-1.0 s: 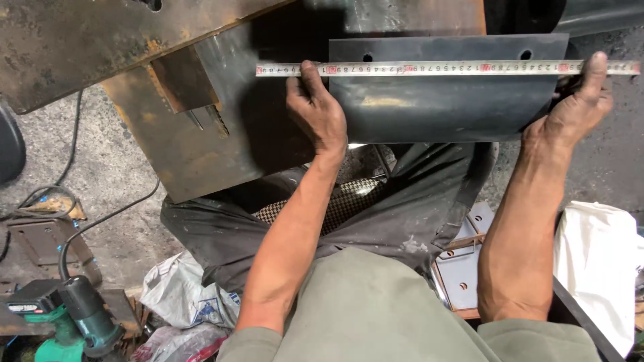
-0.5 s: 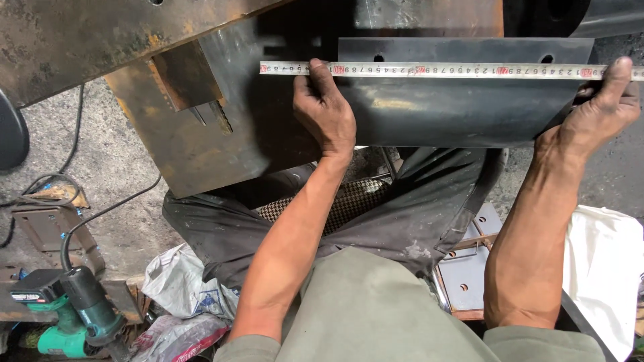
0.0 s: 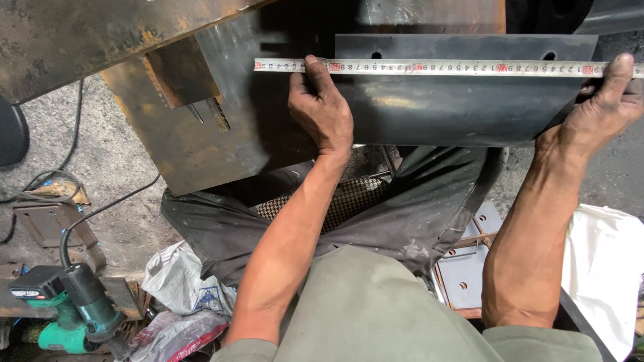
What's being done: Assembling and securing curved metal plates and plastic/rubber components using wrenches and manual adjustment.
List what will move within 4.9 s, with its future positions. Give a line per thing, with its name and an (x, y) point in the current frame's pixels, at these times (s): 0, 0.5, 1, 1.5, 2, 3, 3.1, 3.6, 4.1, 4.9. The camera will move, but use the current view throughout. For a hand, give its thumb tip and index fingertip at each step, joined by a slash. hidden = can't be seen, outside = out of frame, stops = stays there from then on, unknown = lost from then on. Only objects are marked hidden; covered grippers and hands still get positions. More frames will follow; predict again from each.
white measuring tape strip: (461, 68) (458, 69) (475, 70) (481, 76) (484, 84) (438, 290) (441, 291) (442, 292) (436, 265) hidden
left hand: (313, 57)/(324, 75) (313, 56)/(325, 79) (318, 57)/(327, 71) (315, 68)/(325, 91) (315, 86)/(322, 92) (367, 103)/(342, 59) (355, 96)/(329, 55) (363, 93)/(340, 49) (359, 109)/(349, 82) (181, 233)/(178, 227)
right hand: (625, 61)/(595, 87) (621, 64)/(592, 83) (629, 63)/(601, 82) outside/(612, 86) (630, 81)/(602, 91) (461, 326)/(454, 321) (459, 325)/(453, 322) (455, 324)/(450, 321) (444, 298)/(438, 289) (536, 246)/(529, 239)

